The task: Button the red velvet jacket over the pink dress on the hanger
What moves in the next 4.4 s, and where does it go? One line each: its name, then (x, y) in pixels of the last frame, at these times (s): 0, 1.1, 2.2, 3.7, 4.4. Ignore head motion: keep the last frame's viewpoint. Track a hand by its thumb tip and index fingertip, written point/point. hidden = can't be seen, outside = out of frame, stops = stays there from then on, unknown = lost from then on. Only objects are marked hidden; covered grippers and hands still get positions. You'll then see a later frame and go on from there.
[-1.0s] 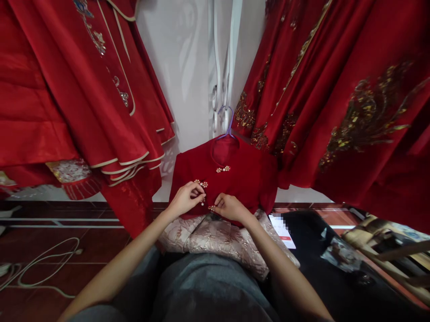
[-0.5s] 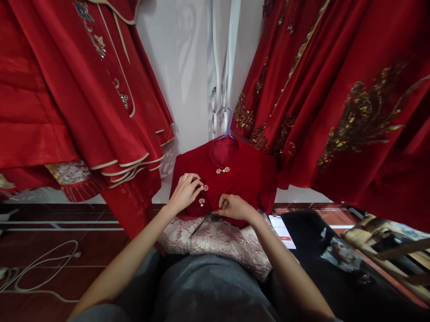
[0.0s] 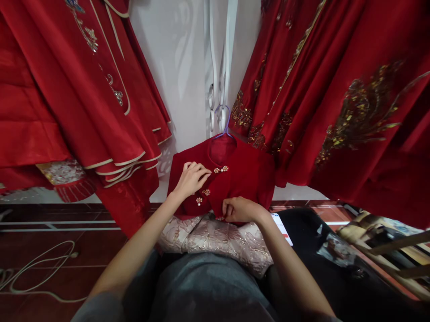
red velvet jacket: (224, 182) (223, 184) (221, 167) (228, 183) (172, 200)
pink brocade dress: (215, 239) (215, 239) (221, 217) (224, 223) (225, 224)
left hand: (210, 176)/(212, 175) (212, 167)/(217, 156) (186, 155)/(187, 161) (221, 190)/(219, 191) (229, 192)/(229, 195)
right hand: (227, 222)/(225, 215) (229, 168)/(228, 164) unknown

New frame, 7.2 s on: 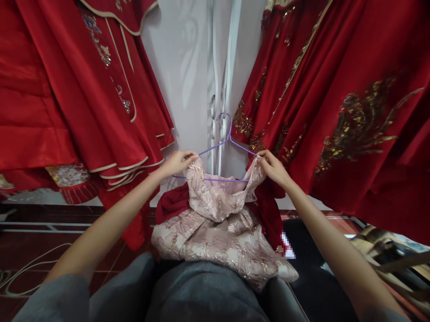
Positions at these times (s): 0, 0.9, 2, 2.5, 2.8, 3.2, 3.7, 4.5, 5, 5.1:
red velvet jacket: (173, 204) (207, 167) (214, 163) (217, 167) (220, 167) (225, 173) (237, 180) (242, 195) (242, 191) (237, 185)
left hand: (198, 155)/(198, 158) (173, 141)/(178, 141) (184, 157)/(181, 157) (166, 147)/(160, 148) (169, 148)/(164, 148) (182, 158)/(179, 160) (190, 163)/(187, 165) (204, 165)/(203, 167) (193, 158)/(192, 161) (194, 158)/(192, 162)

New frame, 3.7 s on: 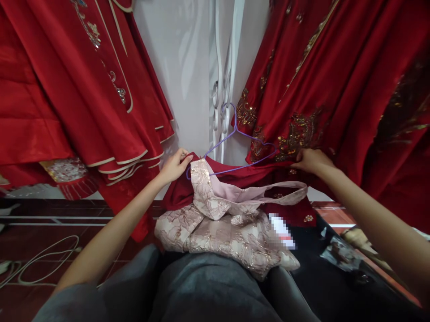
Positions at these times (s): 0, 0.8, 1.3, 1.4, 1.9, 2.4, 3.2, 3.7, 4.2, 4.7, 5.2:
red velvet jacket: (242, 174) (248, 189) (248, 185) (243, 179) (181, 186) (220, 174) (222, 175) (230, 171) (229, 162) (228, 161) (224, 160)
pink brocade dress: (223, 224) (222, 225) (221, 224) (223, 224) (222, 220) (223, 222) (222, 222) (222, 221) (222, 218) (221, 237) (221, 237)
left hand: (192, 157)/(189, 159) (207, 158)/(206, 161) (195, 151)/(193, 155) (195, 151)/(193, 156) (197, 153)/(195, 158) (197, 154)/(195, 159) (196, 154)/(195, 158) (197, 153)/(197, 156) (198, 152)/(197, 150) (174, 159)/(174, 148) (185, 150)/(186, 153)
right hand: (290, 166)/(297, 164) (257, 198)/(262, 194) (269, 203)/(273, 201) (274, 180)/(276, 177) (281, 160)/(286, 153) (270, 145)/(269, 138) (257, 197)/(259, 194) unknown

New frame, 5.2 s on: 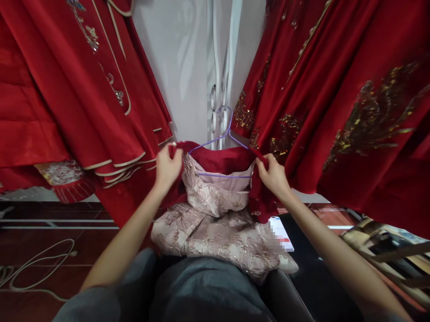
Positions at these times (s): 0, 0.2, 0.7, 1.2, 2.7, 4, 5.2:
red velvet jacket: (220, 162) (221, 178) stops
left hand: (182, 152)/(183, 155) (218, 178)/(217, 180) (216, 176)/(210, 173) (214, 177)/(214, 174) (223, 178)/(222, 179) (197, 192)/(190, 187) (197, 192)/(195, 190)
right hand: (255, 162)/(258, 163) (227, 173)/(231, 174) (227, 179)/(235, 172) (224, 175)/(224, 172) (225, 176)/(225, 167) (217, 206)/(216, 197) (204, 200)/(202, 194)

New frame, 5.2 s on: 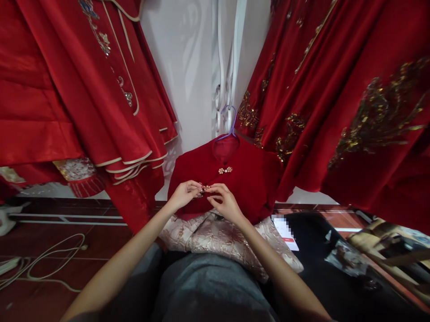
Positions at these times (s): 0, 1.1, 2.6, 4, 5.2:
left hand: (203, 190)/(201, 188) (204, 192)/(204, 187) (201, 206)/(202, 207) (204, 201)/(204, 203) (203, 207)/(201, 207)
right hand: (209, 198)/(207, 192) (209, 200)/(203, 190) (217, 210)/(218, 206) (207, 206)/(208, 203) (207, 202)/(206, 199)

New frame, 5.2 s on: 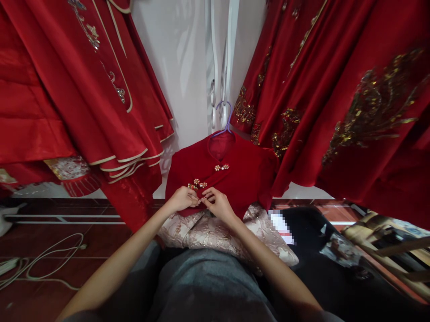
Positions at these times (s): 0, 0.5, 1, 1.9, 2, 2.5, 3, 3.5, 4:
left hand: (199, 204)/(198, 204) (197, 201)/(197, 204) (198, 202)/(196, 204) (197, 202)/(197, 201) (195, 200)/(196, 198) (200, 205)/(200, 203) (201, 204)/(201, 203) (204, 186)/(203, 183) (203, 185)/(201, 184)
right hand: (204, 199)/(203, 196) (202, 201)/(202, 197) (204, 200)/(202, 197) (206, 205)/(208, 199) (207, 212)/(210, 205) (215, 218)/(213, 205) (213, 222)/(211, 211) (220, 218)/(217, 207) (220, 219)/(216, 209)

